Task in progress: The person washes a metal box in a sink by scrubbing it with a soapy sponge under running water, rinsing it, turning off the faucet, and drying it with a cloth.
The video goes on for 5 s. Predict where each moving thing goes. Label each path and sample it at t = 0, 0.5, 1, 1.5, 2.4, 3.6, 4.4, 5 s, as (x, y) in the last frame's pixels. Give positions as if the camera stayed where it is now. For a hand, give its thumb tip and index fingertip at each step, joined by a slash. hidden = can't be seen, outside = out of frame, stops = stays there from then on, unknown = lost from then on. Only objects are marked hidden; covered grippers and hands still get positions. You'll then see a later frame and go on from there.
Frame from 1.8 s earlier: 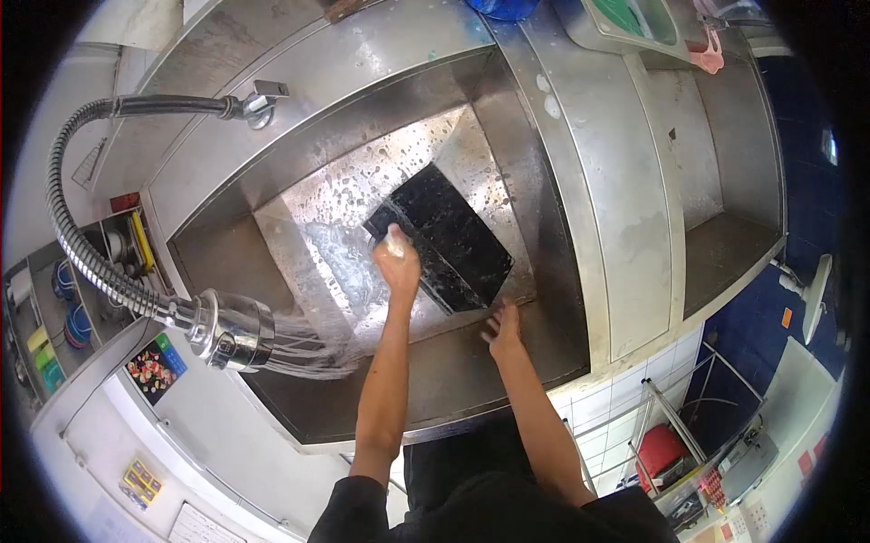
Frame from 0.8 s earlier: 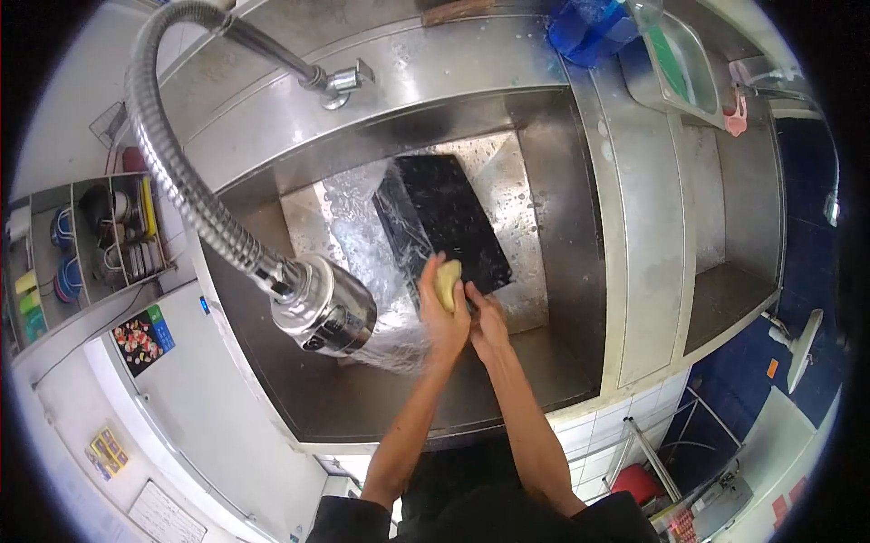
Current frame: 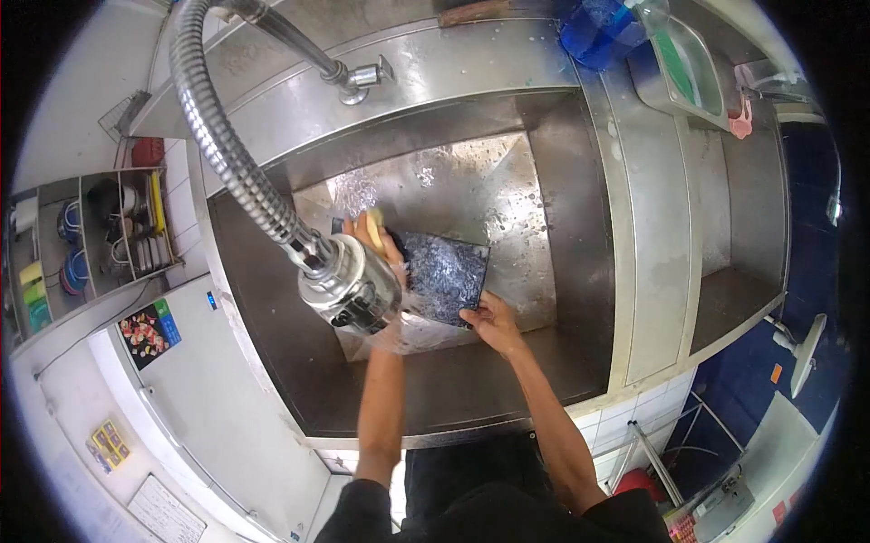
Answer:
black metal box: (421, 274) (426, 300) (453, 291) (456, 304) (430, 261) (433, 284) (461, 290) (464, 297)
yellow-green sponge: (374, 227) (377, 237) (381, 246) (384, 254) (463, 286) (466, 235) (380, 282) (392, 298)
left hand: (383, 231)/(369, 214) (342, 258)/(348, 259) (402, 305)/(398, 295) (404, 254)/(400, 248) (452, 297)/(449, 282) (472, 236)/(467, 227) (383, 271)/(382, 270) (415, 301)/(407, 289)
right hand: (462, 313)/(461, 297) (479, 318)/(485, 307) (502, 300)/(507, 295) (492, 294)/(492, 287) (490, 288)/(482, 285) (478, 314)/(492, 296) (505, 310)/(518, 312) (519, 303)/(521, 303)

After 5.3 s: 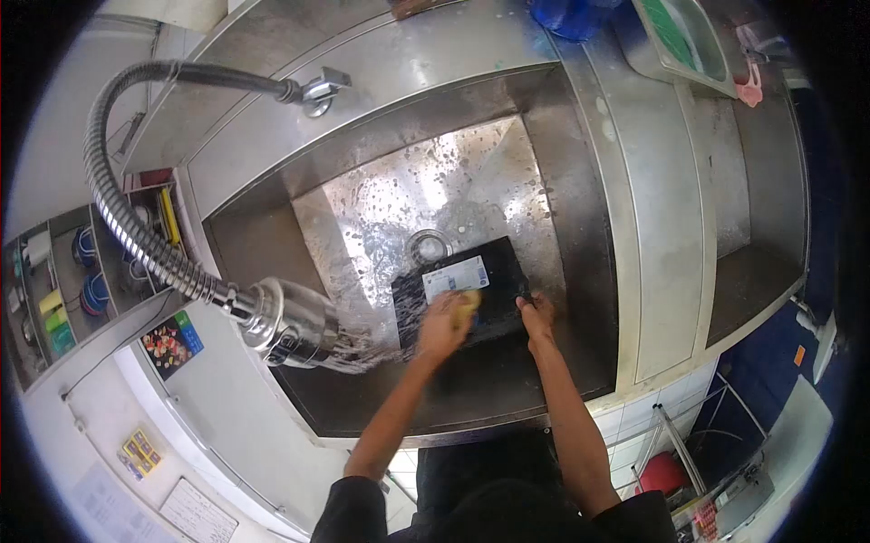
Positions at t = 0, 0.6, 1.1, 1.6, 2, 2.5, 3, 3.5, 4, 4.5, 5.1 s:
black metal box: (459, 296) (450, 296) (451, 298) (448, 297) (436, 307) (412, 314) (446, 262) (454, 269) (454, 268) (454, 255) (443, 266)
yellow-green sponge: (465, 307) (436, 259) (453, 254) (443, 263) (461, 278) (439, 275) (415, 272) (386, 271) (377, 269) (367, 267) (418, 265)
left hand: (467, 314)/(462, 300) (453, 262)/(451, 255) (455, 260)/(458, 258) (446, 266)/(440, 258) (460, 290)/(462, 281) (371, 336)/(368, 329) (423, 284)/(415, 276) (401, 282)/(392, 275) (384, 241)/(382, 255) (360, 227)/(382, 248) (355, 246)/(349, 251)
right hand: (521, 301)/(528, 298) (508, 295)/(512, 299) (502, 298)/(508, 297) (511, 281)/(505, 290) (522, 278)/(491, 289) (448, 317)/(458, 312) (506, 281)/(514, 285) (514, 278)/(517, 279) (505, 275)/(525, 275) (535, 275)/(530, 267) (527, 248)/(518, 252)

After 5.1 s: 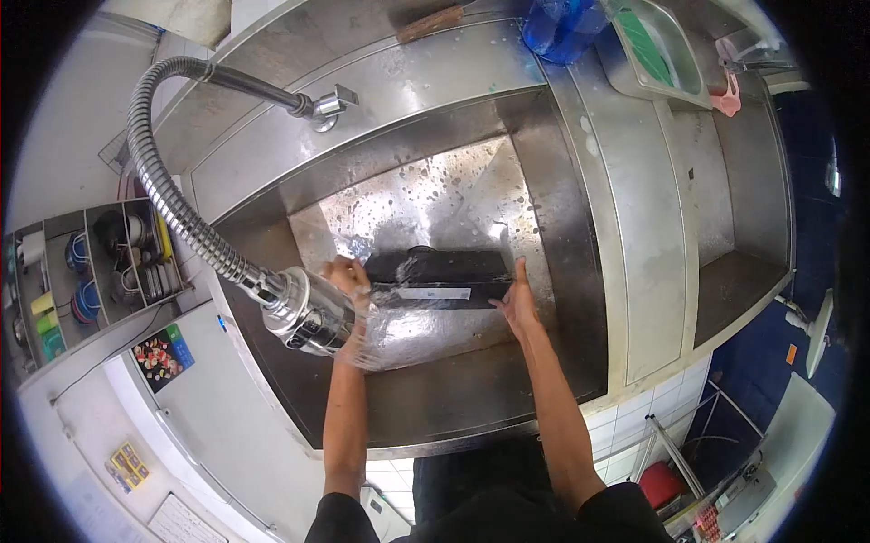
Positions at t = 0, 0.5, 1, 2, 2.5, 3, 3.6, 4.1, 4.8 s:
black metal box: (438, 278) (397, 284) (390, 273) (404, 287) stops
yellow-green sponge: (414, 276) (461, 274) (428, 274) (400, 295) (406, 314) (408, 297) (397, 285) hidden hidden
left hand: (353, 259)/(348, 263) (464, 275)/(455, 268) (403, 257)/(430, 275) (408, 300)/(404, 273) (386, 298)/(407, 307) (419, 313)/(417, 287) (393, 286)/(411, 264) (372, 303)/(397, 311) (384, 296)/(385, 292)
right hand: (518, 260)/(509, 266) (475, 253)/(440, 263) (476, 274)/(442, 278) (414, 269)/(400, 248) (418, 313)/(402, 287) (415, 273)/(398, 297) (409, 251)/(416, 237) (420, 304)/(391, 299) (479, 316)/(472, 307)

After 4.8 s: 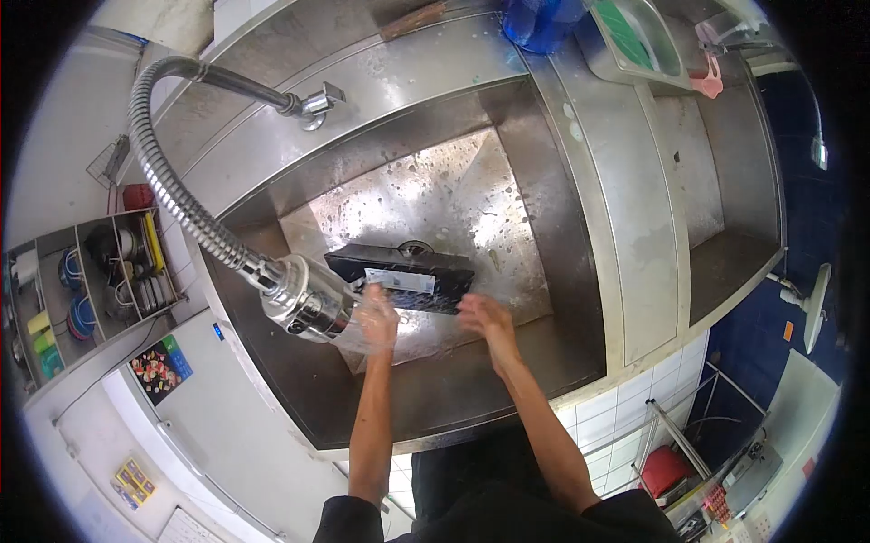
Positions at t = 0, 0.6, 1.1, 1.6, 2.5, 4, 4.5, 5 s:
black metal box: (400, 278) (421, 299) (422, 283) (414, 286) (437, 275) (417, 279) (420, 267) (420, 267)
yellow-green sponge: hidden (408, 276) (400, 273) (401, 272) (401, 270) (420, 294) (428, 305) (402, 286)
left hand: (378, 291)/(379, 287) (416, 266)/(412, 264) (411, 267)/(404, 260) (337, 282)/(335, 281) (395, 269)/(397, 262) (403, 282)/(414, 295) (441, 305)/(430, 282) (384, 274)/(402, 279)
right hand: (474, 304)/(466, 297) (467, 301)/(464, 292) (476, 310)/(475, 301) (496, 320)/(489, 316) (479, 324)/(482, 309) (494, 299)/(486, 285) (432, 281)/(407, 275) (474, 277)/(461, 286)

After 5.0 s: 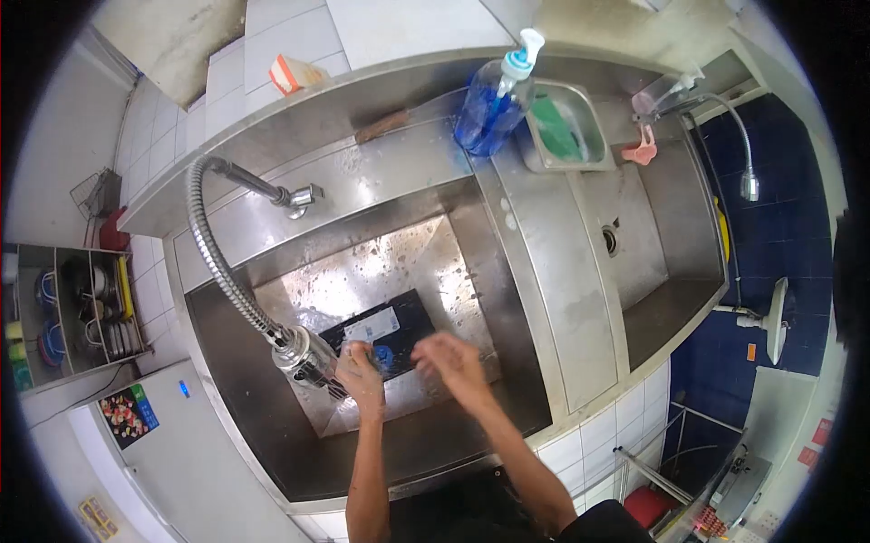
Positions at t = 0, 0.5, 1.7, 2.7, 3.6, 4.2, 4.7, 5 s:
black metal box: (378, 339) (382, 344) (415, 308) (430, 300) (435, 295) (410, 304) (366, 337) (360, 334)
yellow-green sponge: (367, 354) hidden hidden hidden hidden (408, 289) (405, 345) (394, 326)
blue dish soap pump bottle: (492, 107) (492, 107) (483, 107) (486, 107) (484, 124) stops
left hand: (352, 343)/(366, 349) (366, 371)/(353, 384) (400, 319)/(380, 321) (408, 304)/(392, 297) (441, 268)/(434, 265) (414, 290)/(412, 266) (406, 341)/(400, 327) (400, 333)/(401, 317)
right hand: (425, 346)/(415, 353) (490, 9)/(489, 16) (486, 34)/(481, 37) (503, 23)/(503, 27) (565, 166)/(562, 154) (449, 337)/(456, 327) (412, 351)/(415, 336) (410, 350)/(412, 336)

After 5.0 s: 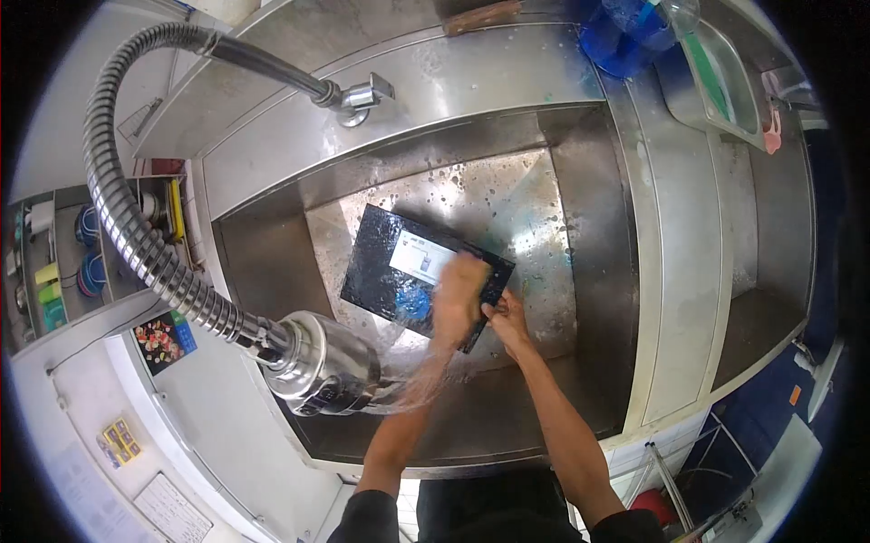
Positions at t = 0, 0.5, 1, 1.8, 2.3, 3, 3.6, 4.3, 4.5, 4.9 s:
black metal box: (426, 277) (468, 294) (459, 293) (456, 286) (460, 289) (432, 275) (416, 297) (453, 330) (446, 326) (430, 318)
yellow-green sponge: (470, 278) (505, 303) (459, 301) (509, 277) (407, 228) (491, 273) (476, 298) (480, 309) (479, 311) (470, 278)
left hand: (476, 288)/(482, 268) (496, 311)/(511, 296) (459, 321)/(475, 301) (509, 300)/(522, 270) (418, 221)/(402, 211) (499, 293)/(506, 280) (455, 304)/(455, 286) (472, 311)/(475, 296) (476, 311)/(478, 305) (466, 278)/(465, 278)
right hand: (483, 307)/(488, 289) (526, 320)/(531, 303) (520, 316)/(525, 301) (515, 310)/(519, 298) (519, 314)/(522, 304) (505, 290)/(497, 291) (491, 315)/(491, 307) (486, 278)/(482, 266) (486, 276)/(481, 266) (482, 282)/(477, 274)

